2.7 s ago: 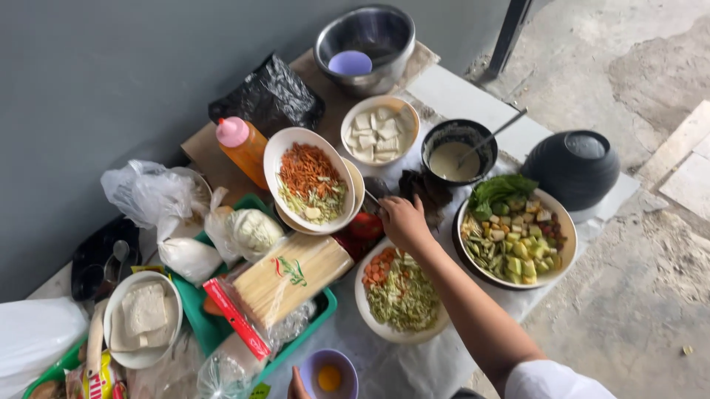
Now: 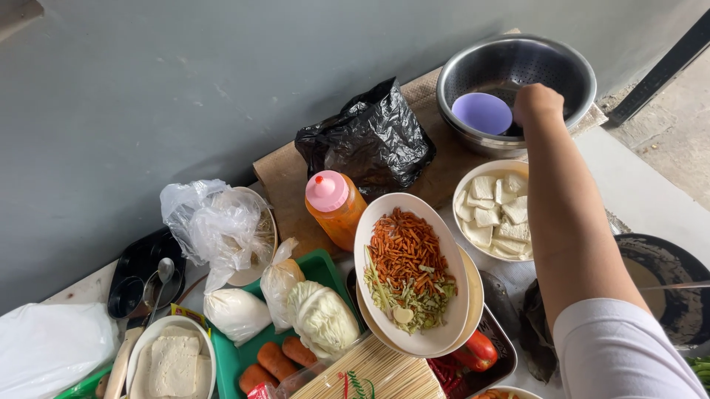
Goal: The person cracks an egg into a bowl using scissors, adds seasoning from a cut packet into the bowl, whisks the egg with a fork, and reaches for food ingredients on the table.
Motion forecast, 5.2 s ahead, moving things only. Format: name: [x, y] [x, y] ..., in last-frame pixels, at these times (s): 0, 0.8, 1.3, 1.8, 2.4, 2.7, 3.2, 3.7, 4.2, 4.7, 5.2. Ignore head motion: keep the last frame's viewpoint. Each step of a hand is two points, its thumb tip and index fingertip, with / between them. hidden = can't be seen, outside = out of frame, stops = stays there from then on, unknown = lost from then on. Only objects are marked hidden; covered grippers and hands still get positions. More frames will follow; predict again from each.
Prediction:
metal fork: hidden [523, 61] [519, 80] outside outside outside outside outside outside outside outside
right hand: [525, 111]/[524, 108] [528, 76]/[533, 82] [509, 54]/[492, 49] [533, 395]/[518, 385] outside outside outside outside outside outside outside

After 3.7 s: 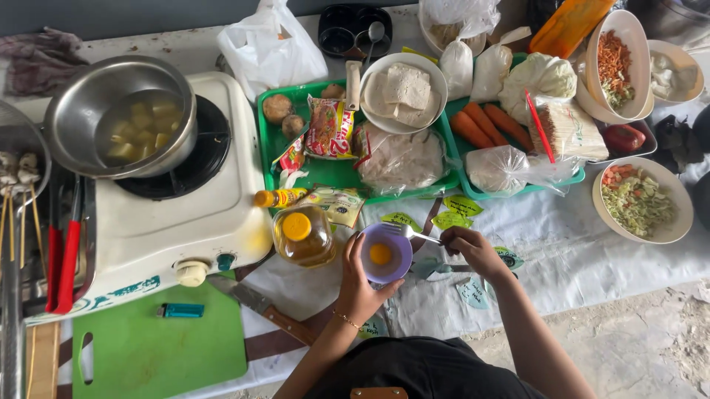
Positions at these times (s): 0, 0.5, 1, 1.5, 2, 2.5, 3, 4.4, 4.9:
small purple bowl with egg: [384, 253] [386, 233] [375, 234] stops
metal fork: [427, 237] [430, 223] [419, 219] stops
red seasoning packet: [362, 144] [362, 144] [364, 149] [387, 222] [395, 256] [383, 241] [393, 224] [399, 218] [399, 231]
left hand: [401, 280]/[359, 233] [405, 261]/[360, 218] [382, 273]/[372, 242] [375, 259]/[358, 232] [379, 263]/[383, 271] [376, 281]/[386, 284] [379, 285]/[384, 285] [360, 281]/[366, 281] [367, 286]/[371, 282]
right hand: [452, 243]/[442, 242] [458, 225]/[453, 217] [370, 163]/[379, 159] [416, 229]/[412, 223] [414, 279]/[409, 249] [403, 249]/[389, 233] [408, 227]/[405, 224] [415, 216]/[413, 224] [417, 225]/[413, 225]

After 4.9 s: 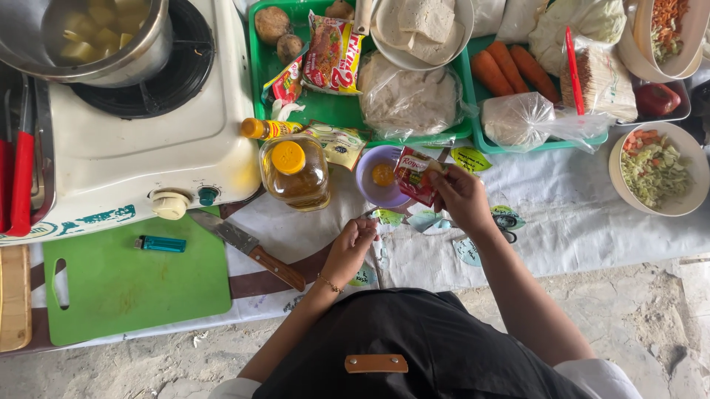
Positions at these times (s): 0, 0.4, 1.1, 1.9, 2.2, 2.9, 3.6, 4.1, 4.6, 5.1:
small purple bowl with egg: [386, 176] [386, 176] [386, 176] [386, 176] [386, 176] [386, 176] [386, 176] [386, 176] [386, 172] [442, 201]
metal fork: [436, 166] [436, 166] [436, 166] [436, 166] [436, 166] [436, 166] [436, 166] [436, 166] [427, 166] [483, 202]
red seasoning packet: [417, 175] [413, 175] [401, 122] [378, 119] stops
left hand: [371, 230]/[374, 227] [372, 233]/[375, 227] [371, 229]/[371, 225] [369, 226]/[368, 220] [377, 230]/[370, 218] [533, 309]/[522, 237] [507, 242]/[495, 194] [492, 212]/[472, 168] [411, 199]/[347, 159] [456, 234]/[416, 179]
right hand: [436, 172]/[429, 172] [428, 173]/[423, 177] [421, 116]/[409, 109] [460, 146]/[449, 156] [503, 168]/[478, 168] [539, 187]/[471, 162] [550, 217]/[477, 218] [491, 204]/[434, 218] [451, 181]/[447, 169] [506, 204]/[489, 198]

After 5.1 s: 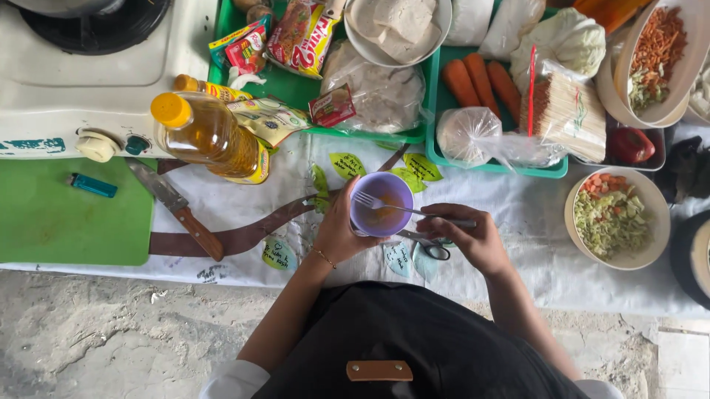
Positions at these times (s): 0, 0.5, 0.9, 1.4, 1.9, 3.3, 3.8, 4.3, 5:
metal fork: [413, 211] [435, 218] [439, 215] [433, 220] [431, 223] [434, 212] [433, 226] [437, 207] [432, 215]
right hand: [438, 218]/[426, 210] [467, 213]/[449, 214] [469, 216]/[451, 216] [463, 217]/[446, 216] [464, 218]/[450, 216] [465, 215]/[451, 213] [454, 216]/[448, 216] [463, 210]/[452, 210] [461, 208]/[450, 207]

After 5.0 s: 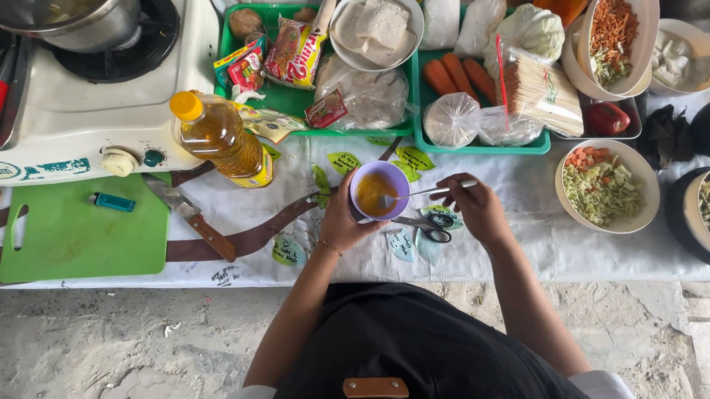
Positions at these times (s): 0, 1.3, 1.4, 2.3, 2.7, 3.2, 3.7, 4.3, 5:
small purple bowl with egg: [378, 191] [375, 188] [376, 185] [372, 189] [373, 191] [371, 194] [375, 188] [379, 188] [370, 172]
metal fork: [427, 192] [428, 190] [429, 190] [428, 187] [422, 190] [417, 197] [426, 182] [426, 196] [408, 194]
left hand: [389, 222]/[357, 168] [387, 218]/[351, 166] [387, 216]/[353, 167] [385, 218]/[354, 168] [385, 220]/[351, 169] [385, 221]/[354, 170] [386, 215]/[352, 165] [387, 217]/[350, 170] [368, 205]/[333, 166]
right hand: [452, 182]/[443, 183] [459, 183]/[447, 182] [456, 185]/[444, 186] [459, 182]/[447, 182] [454, 184]/[444, 184] [448, 179]/[440, 181] [456, 176]/[447, 178] [430, 208]/[424, 196] [499, 201]/[486, 193]

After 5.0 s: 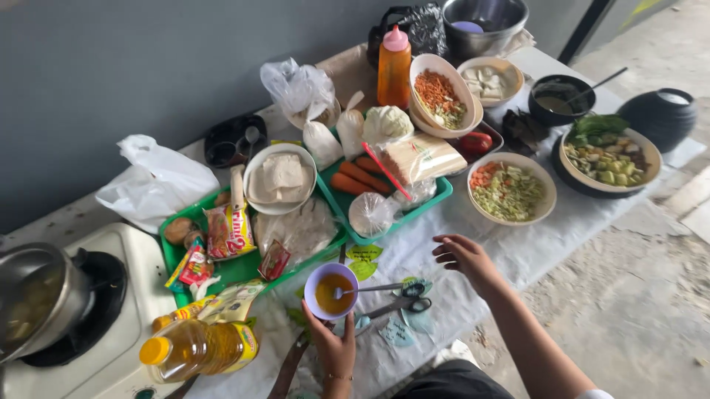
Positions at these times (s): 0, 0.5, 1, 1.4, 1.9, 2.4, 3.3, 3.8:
stacked cream bowls with orange sticks and shredded cabbage: [443, 98] [443, 98] [436, 103] [484, 89] [496, 82] stops
pack of bamboo skewers: [417, 161] [417, 161] [417, 161] [417, 161] [417, 161] [398, 173] stops
left hand: [350, 313]/[302, 301] [341, 332]/[299, 331] [423, 302]/[408, 293] [440, 291]/[425, 270] [453, 283]/[441, 264] [456, 281]/[448, 270] [448, 282]/[445, 274] [440, 291]/[437, 284]
right hand: [447, 241]/[434, 240] [463, 161]/[451, 159] [436, 145]/[429, 150] [491, 131]/[479, 140] [463, 154]/[453, 155] [422, 179]/[418, 158] [416, 149]/[412, 137] [417, 138]/[410, 128]

